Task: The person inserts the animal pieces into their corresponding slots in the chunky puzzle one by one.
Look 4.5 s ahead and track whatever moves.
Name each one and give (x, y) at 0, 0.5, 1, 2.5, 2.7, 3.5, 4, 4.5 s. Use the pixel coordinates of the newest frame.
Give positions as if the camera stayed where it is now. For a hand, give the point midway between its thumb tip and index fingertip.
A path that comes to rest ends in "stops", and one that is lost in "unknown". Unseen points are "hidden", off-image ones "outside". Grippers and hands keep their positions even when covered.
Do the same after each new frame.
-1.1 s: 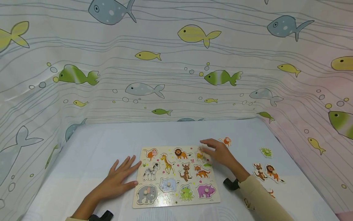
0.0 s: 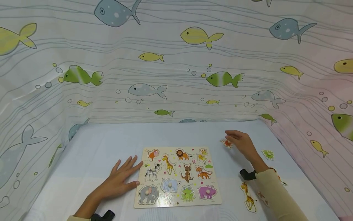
orange monkey puzzle piece: (228, 143) (228, 143) (228, 143) (227, 143) (227, 142) (222, 140) (214, 138) (198, 141)
right hand: (223, 134) (227, 136) (227, 137) (225, 142) (225, 141) (221, 138) (211, 137) (196, 140)

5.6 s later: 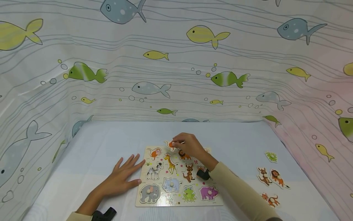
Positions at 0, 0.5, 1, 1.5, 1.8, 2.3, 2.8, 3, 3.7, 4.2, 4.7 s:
orange monkey puzzle piece: (172, 145) (162, 145) (155, 148) (153, 150) (153, 151) stops
right hand: (168, 144) (159, 145) (152, 147) (149, 149) (150, 150) (149, 151) (149, 152) (149, 153) (149, 154) (149, 151) (159, 143)

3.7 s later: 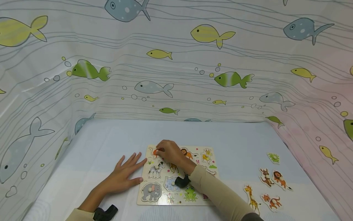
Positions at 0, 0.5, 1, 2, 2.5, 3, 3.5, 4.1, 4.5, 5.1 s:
right hand: (152, 153) (151, 150) (162, 142) (244, 138) (269, 145) (273, 151) (271, 154) stops

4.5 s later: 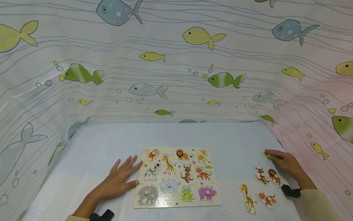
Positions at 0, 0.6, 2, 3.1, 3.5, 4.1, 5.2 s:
green frog puzzle piece: (268, 155) (268, 155) (260, 155) (235, 161) (221, 168) (204, 174) (189, 187)
right hand: (265, 155) (265, 153) (257, 154) (233, 162) (218, 165) (200, 173) (185, 186)

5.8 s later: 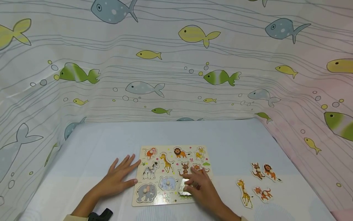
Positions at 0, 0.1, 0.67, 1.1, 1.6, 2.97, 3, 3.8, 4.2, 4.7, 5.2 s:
right hand: (180, 187) (179, 186) (178, 186) (178, 187) (178, 188) (181, 185) (181, 185) (207, 166) (235, 157) (261, 156) (272, 158)

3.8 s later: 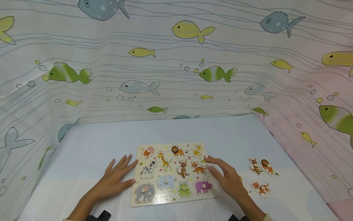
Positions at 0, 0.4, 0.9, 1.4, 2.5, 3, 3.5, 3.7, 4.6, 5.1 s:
right hand: (204, 164) (232, 154) (258, 152) (269, 154) (272, 161) (266, 162) stops

